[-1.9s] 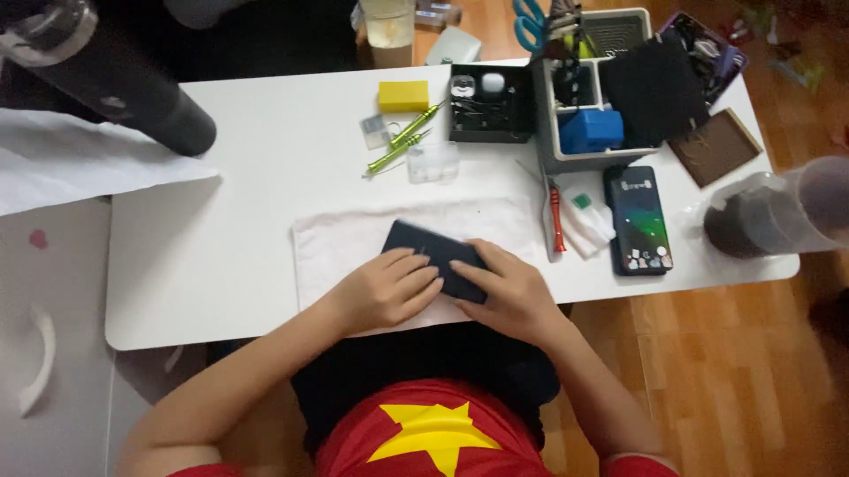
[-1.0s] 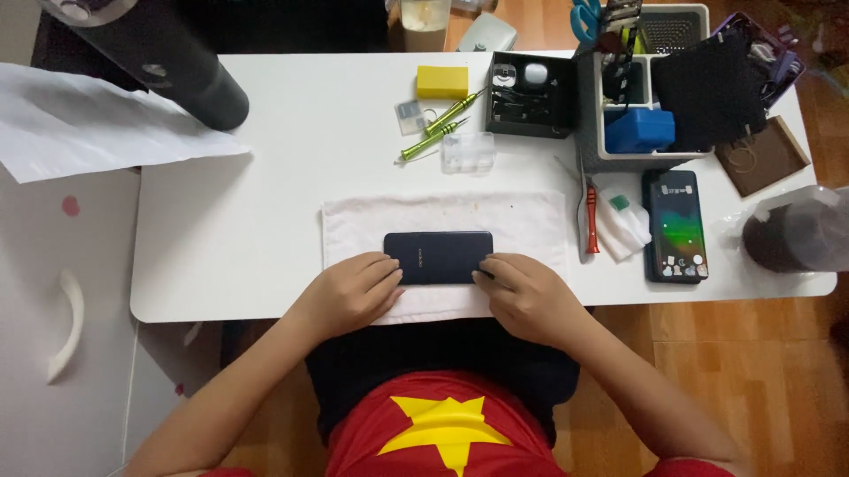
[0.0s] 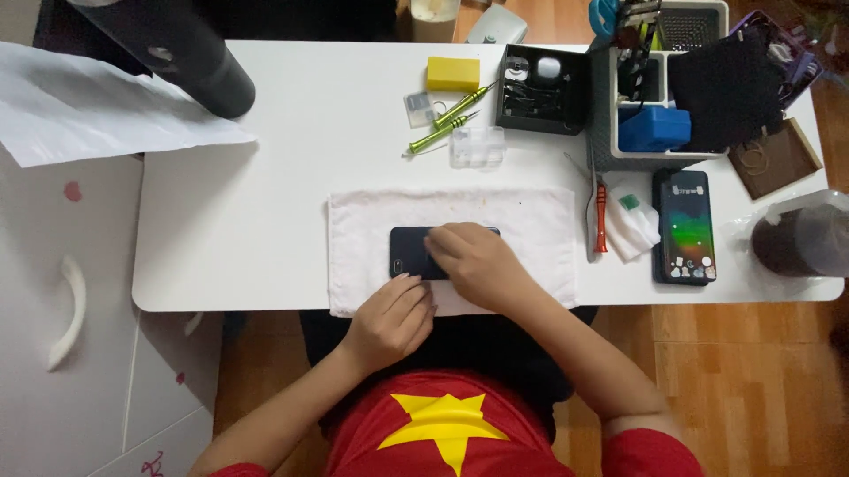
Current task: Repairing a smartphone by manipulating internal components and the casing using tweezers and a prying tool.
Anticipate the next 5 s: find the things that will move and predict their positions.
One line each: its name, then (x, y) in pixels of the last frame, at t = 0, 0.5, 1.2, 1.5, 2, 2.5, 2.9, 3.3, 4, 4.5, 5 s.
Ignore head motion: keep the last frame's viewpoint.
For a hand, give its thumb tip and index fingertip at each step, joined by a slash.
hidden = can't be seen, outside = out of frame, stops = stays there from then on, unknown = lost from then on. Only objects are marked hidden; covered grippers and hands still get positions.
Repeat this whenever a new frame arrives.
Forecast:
dark blue smartphone: (442, 253) (447, 252) (461, 244) stops
thin metal prying tool: hidden hidden hidden (588, 185) (583, 193) (578, 186) (584, 187) (512, 205) (501, 156) (519, 144) (549, 123)
red screwdriver: (601, 216) (601, 216) (602, 214) (605, 212) (609, 214) (606, 207) (609, 207) (615, 206) (617, 217) stops
metal tweezers: (592, 209) (592, 209) (595, 201) (595, 199) (599, 204) (599, 199) (604, 197) (609, 197) (617, 207) stops
left hand: (437, 308)/(435, 297) (432, 307)/(434, 297) (440, 275)/(447, 235) (451, 273)/(459, 243) (451, 270)/(459, 240) (546, 226)/(535, 198) (559, 178)/(553, 197) (499, 201)/(504, 202) (485, 183)/(481, 143) (484, 176)/(486, 146) (489, 275)/(490, 217)
right hand: (441, 251)/(429, 246) (520, 272)/(511, 275) (586, 225)/(593, 211) (588, 219)/(601, 225) (608, 225)/(612, 225) (614, 216)/(618, 213) (610, 215)/(606, 193) (602, 204)/(622, 189) (511, 132)/(503, 141) (523, 128)/(517, 134) (573, 102)/(551, 119)

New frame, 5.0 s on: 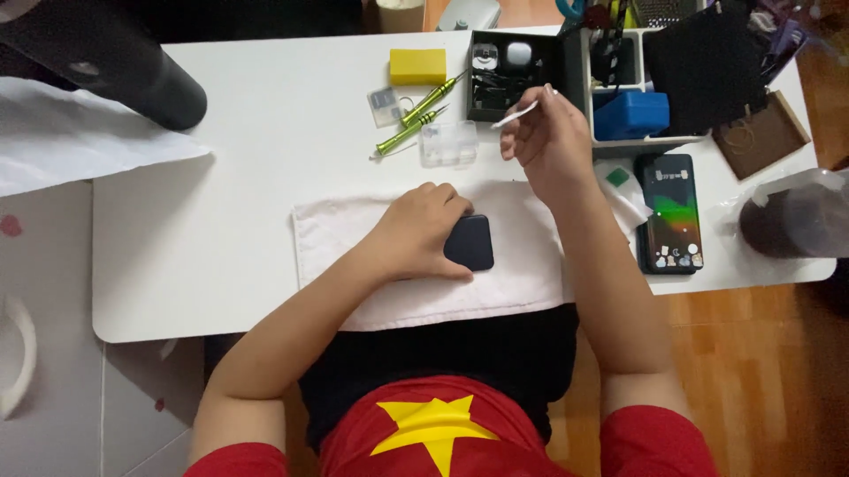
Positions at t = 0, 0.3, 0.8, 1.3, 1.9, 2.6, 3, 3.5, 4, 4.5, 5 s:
dark blue smartphone: (440, 245) (426, 242) (429, 219) (411, 225) (410, 217) (410, 218) (411, 221) (422, 231) (424, 224) (424, 217) (424, 215)
thin metal prying tool: (520, 113) (525, 113) (512, 138) (498, 163) (492, 162) (490, 162) (490, 163) (493, 169) (493, 152) (497, 153) (499, 158)
left hand: (468, 277)/(466, 216) (458, 269)/(456, 218) (467, 209)/(447, 164) (429, 158)/(457, 168) (427, 148)/(457, 169) (429, 147)/(459, 168) (431, 150)/(462, 170) (471, 231)/(472, 181) (467, 209)/(476, 203) (468, 199)/(463, 187) (468, 191)/(455, 185)
right hand: (544, 89)/(522, 108) (546, 87)/(527, 107) (525, 118)/(504, 132) (503, 161)/(470, 164) (486, 161)/(466, 166) (481, 160)/(463, 168) (478, 162)/(464, 171) (474, 157)/(454, 161) (494, 133)/(474, 161) (498, 132)/(480, 158) (493, 148)/(477, 168)

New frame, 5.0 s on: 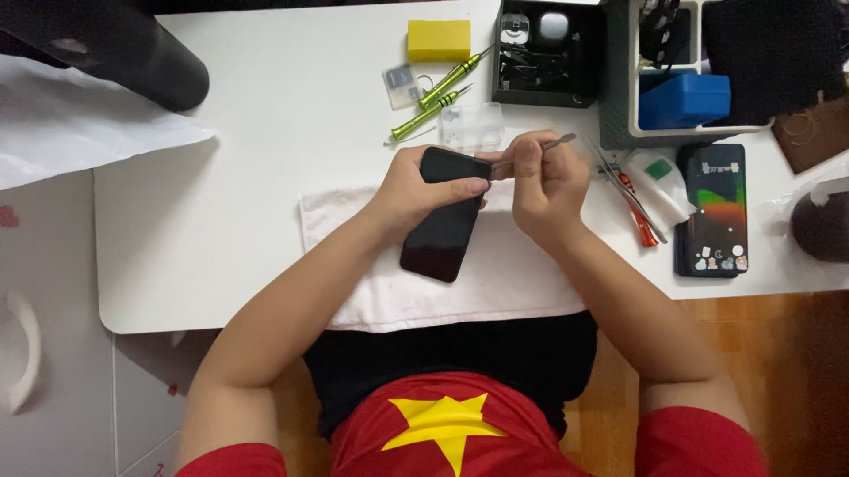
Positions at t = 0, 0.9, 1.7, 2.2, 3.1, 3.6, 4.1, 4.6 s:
dark blue smartphone: (446, 215) (443, 203) (383, 146) (389, 148) (414, 139) (417, 144) (402, 142) (400, 139)
thin metal prying tool: (532, 150) (509, 168) (461, 206) (460, 177) (561, 160) (530, 177) (492, 195) (531, 181)
left hand: (495, 188)/(480, 179) (467, 142)/(460, 159) (361, 78)/(384, 97) (344, 82)/(358, 116) (437, 136)/(370, 88) (447, 146)/(372, 98) (422, 137)/(343, 95) (429, 138)/(345, 100)
right hand: (527, 140)/(505, 160) (500, 155)/(484, 176) (455, 204)/(459, 217) (462, 185)/(447, 190) (565, 148)/(518, 146) (517, 169)/(504, 174) (481, 197)/(479, 194) (530, 177)/(494, 163)

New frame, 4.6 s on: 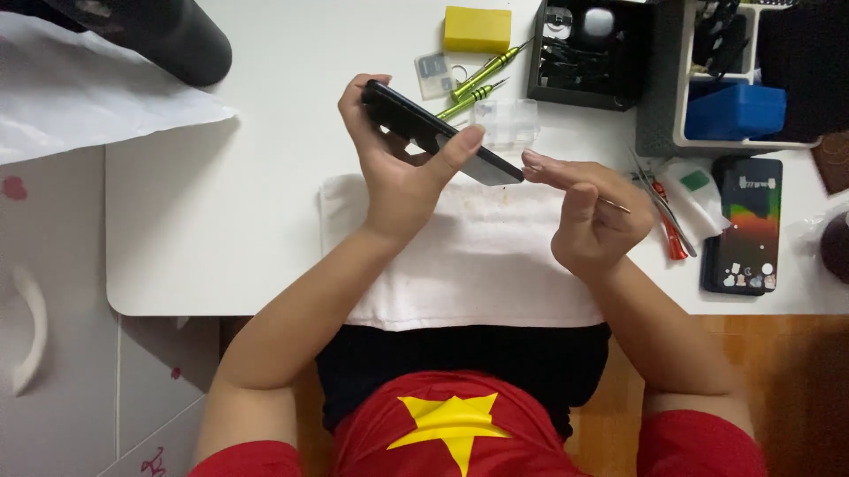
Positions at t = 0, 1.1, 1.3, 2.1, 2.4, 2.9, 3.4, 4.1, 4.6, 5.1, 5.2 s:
dark blue smartphone: (443, 134) (460, 147) stops
thin metal prying tool: (581, 188) (532, 190) (530, 190) (548, 186) (543, 184) (564, 173) (546, 182) (555, 177) (553, 178) (540, 193) (542, 190)
left hand: (474, 135)/(388, 88) (501, 161)/(422, 114) (500, 157)/(420, 107) (496, 150)/(419, 101) (494, 153)/(422, 109) (485, 138)/(409, 94) (487, 139)/(413, 94) (480, 138)/(406, 92) (481, 139)/(408, 93) (479, 151)/(422, 89) (488, 154)/(426, 86)
right hand: (583, 184)/(539, 165) (533, 188)/(524, 176) (535, 196)/(522, 188) (531, 182)/(515, 188) (525, 180)/(522, 201) (556, 166)/(528, 186) (529, 176)/(519, 197) (552, 172)/(523, 189) (544, 172)/(522, 192) (530, 188)/(515, 199) (534, 187)/(519, 198)

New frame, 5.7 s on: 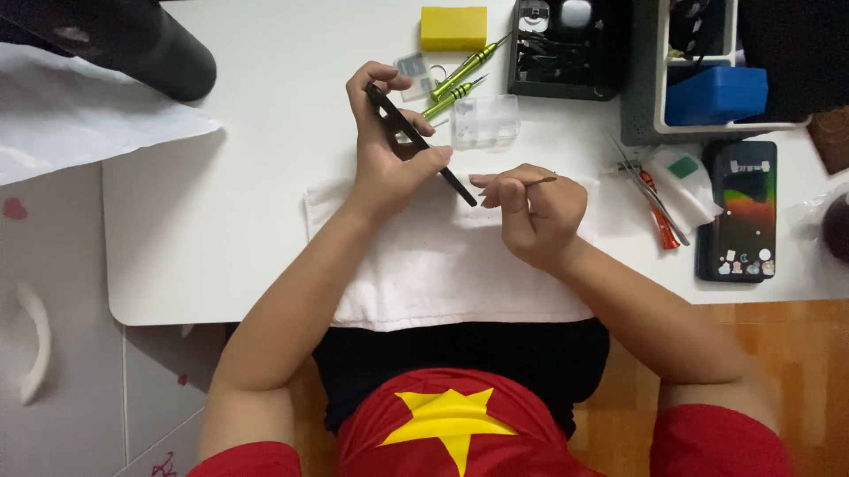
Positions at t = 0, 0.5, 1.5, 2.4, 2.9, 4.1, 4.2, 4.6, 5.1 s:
dark blue smartphone: (421, 144) (420, 142) (424, 144) (415, 134) (472, 210) (442, 197) (444, 198) (449, 208) (449, 209)
thin metal prying tool: (519, 187) (507, 194) (509, 196) (545, 157) (560, 155) (537, 182) (538, 181) (551, 181) (551, 187)
left hand: (444, 148)/(397, 83) (445, 147)/(397, 73) (455, 147)/(388, 94) (432, 128)/(365, 80) (507, 227)/(487, 109) (486, 180)/(460, 147) (485, 182)/(457, 155) (488, 188)/(468, 197) (497, 199)/(476, 177)
right hand: (511, 182)/(493, 199) (497, 189)/(478, 202) (498, 190)/(484, 176) (546, 147)/(524, 166) (557, 147)/(519, 150) (524, 178)/(493, 165) (528, 177)/(494, 171) (552, 175)/(508, 176) (543, 188)/(505, 194)

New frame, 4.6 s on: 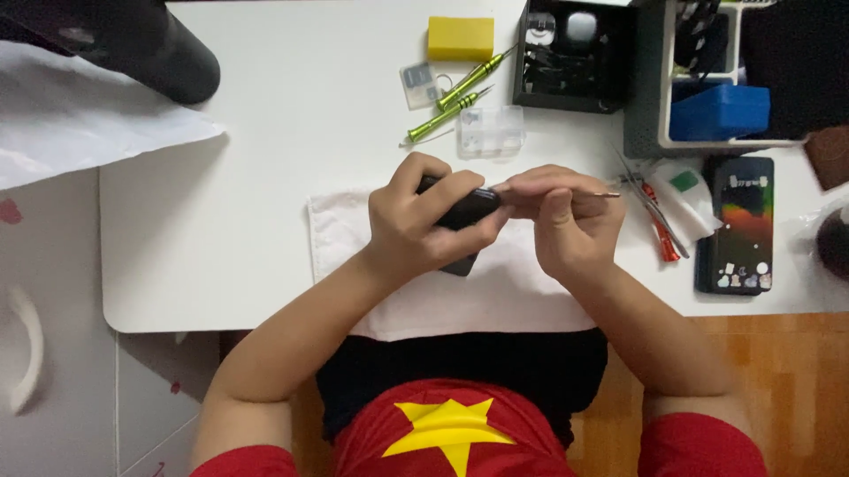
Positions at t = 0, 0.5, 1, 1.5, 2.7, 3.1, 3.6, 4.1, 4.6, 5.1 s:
dark blue smartphone: (459, 219) (458, 219) (459, 220) (463, 222) (468, 226) (470, 226) (472, 231) (471, 230) (472, 234) (473, 245)
thin metal prying tool: (560, 193) (561, 200) (558, 225) (564, 212) (576, 222) (576, 229) (575, 235) (576, 236) (573, 241) (568, 250)
left hand: (498, 199)/(478, 208) (507, 210)/(487, 189) (503, 205)/(489, 195) (500, 206)/(478, 191) (509, 223)/(488, 195) (509, 223)/(491, 195) (505, 220)/(496, 220) (506, 224)/(495, 218) (509, 221)/(500, 213) (526, 252)/(470, 180)
right hand: (562, 188)/(517, 188) (554, 201)/(514, 205) (545, 225)/(509, 212) (557, 212)/(515, 206) (574, 221)/(523, 224) (569, 229)/(525, 225) (570, 233)/(524, 227) (571, 234)/(526, 232) (562, 238)/(516, 232) (551, 249)/(507, 242)

